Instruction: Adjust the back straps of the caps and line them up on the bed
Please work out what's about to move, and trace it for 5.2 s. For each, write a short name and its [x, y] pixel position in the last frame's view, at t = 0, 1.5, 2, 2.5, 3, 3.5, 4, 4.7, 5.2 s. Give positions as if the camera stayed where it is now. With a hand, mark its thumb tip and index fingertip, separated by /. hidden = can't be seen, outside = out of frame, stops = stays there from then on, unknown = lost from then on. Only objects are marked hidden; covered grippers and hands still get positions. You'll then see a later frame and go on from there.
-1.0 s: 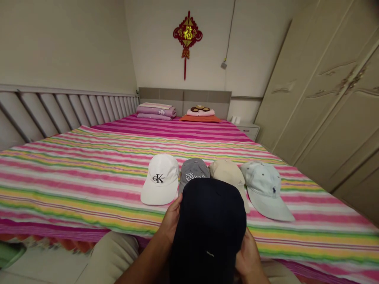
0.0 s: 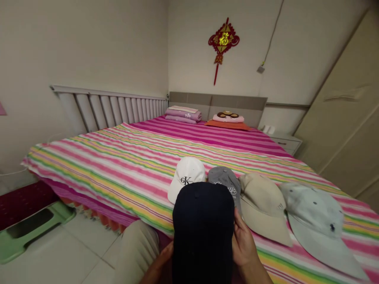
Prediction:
navy baseball cap: [204, 230] [158, 172] stops
white CK cap: [187, 175] [187, 175] [187, 175] [187, 175] [187, 175] [187, 175] [187, 181] stops
gray Always cap: [226, 180] [226, 180] [226, 180] [226, 180] [226, 180] [226, 180] [222, 192] [224, 193] [223, 195]
left hand: [170, 247]/[181, 233] [146, 174]/[150, 172] [144, 174]/[146, 174] [133, 188]/[134, 191] [147, 190]/[144, 191] [149, 189]/[149, 195] [178, 199]/[177, 199] [181, 198]/[179, 196] unknown

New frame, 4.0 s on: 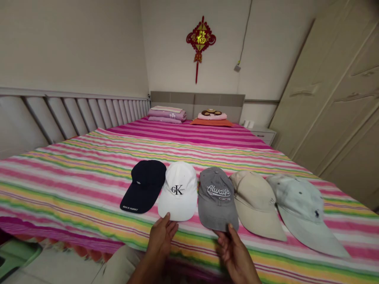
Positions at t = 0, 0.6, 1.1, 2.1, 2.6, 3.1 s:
right hand: [225, 221]/[226, 228] [222, 226]/[228, 229] [226, 231]/[227, 232] [228, 230]/[227, 232] [250, 237]/[244, 241] unknown

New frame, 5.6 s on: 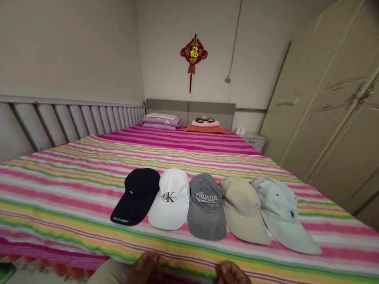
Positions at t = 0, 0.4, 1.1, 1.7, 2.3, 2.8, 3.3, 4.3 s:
navy baseball cap: [137, 196] [137, 196] [137, 196] [137, 195] [177, 227] [212, 278] outside outside
left hand: [159, 251]/[155, 256] [152, 226]/[134, 249] [152, 219]/[141, 197] [123, 217]/[121, 214] [153, 273]/[153, 248] [173, 242]/[184, 253] [209, 264]/[214, 245] [215, 271]/[210, 267]

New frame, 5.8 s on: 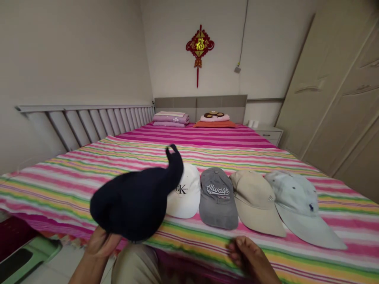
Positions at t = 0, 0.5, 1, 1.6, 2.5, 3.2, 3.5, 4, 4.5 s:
navy baseball cap: [135, 202] [146, 187] [147, 190] stops
white CK cap: [185, 192] [185, 192] [185, 192] [185, 192] [184, 188] [225, 254] [227, 259] outside outside
left hand: [114, 214]/[114, 202] [132, 193]/[134, 189] [134, 198]/[134, 196] [131, 198]/[128, 198] [177, 214]/[174, 204] [186, 243]/[194, 242] [192, 228]/[197, 224] [219, 242]/[217, 238] [205, 226]/[202, 230]
right hand: [236, 237]/[235, 245] [234, 241]/[233, 254] [233, 240]/[234, 253] [233, 242]/[234, 254] [234, 241]/[234, 254] [257, 238]/[250, 230] [254, 244]/[244, 233] [234, 241]/[234, 252] [250, 224]/[254, 239]

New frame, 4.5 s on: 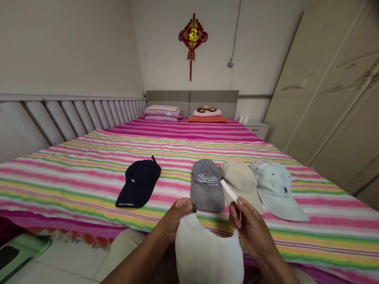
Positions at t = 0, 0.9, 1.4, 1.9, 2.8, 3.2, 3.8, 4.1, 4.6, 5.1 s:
white CK cap: [208, 252] [214, 236] [153, 172] [141, 175] [139, 180] stops
gray Always cap: [207, 185] [207, 185] [207, 185] [207, 185] [209, 182] [203, 189] [201, 228] [215, 243] [216, 265] [210, 267]
left hand: [194, 207]/[192, 211] [172, 246]/[180, 233] [124, 191]/[124, 180] [124, 191]/[123, 186] [138, 208]/[132, 195] [158, 212]/[160, 209] [183, 205]/[185, 193] [192, 222]/[197, 207] [207, 226]/[206, 229] [204, 227]/[201, 232]
right hand: [232, 202]/[235, 214] [234, 202]/[233, 200] [250, 213]/[248, 216] unknown

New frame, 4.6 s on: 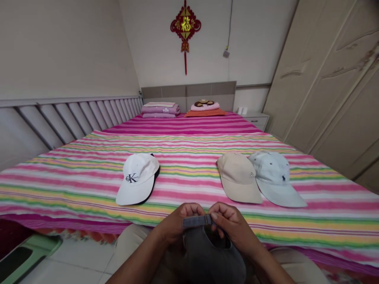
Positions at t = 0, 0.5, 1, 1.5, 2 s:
gray Always cap: [210, 252] [205, 255] [204, 254] [204, 253] [203, 250]
right hand: [210, 211]/[209, 219] [209, 225]/[200, 218] [211, 221]/[208, 226] [209, 224]/[200, 214] [209, 222]/[202, 219]

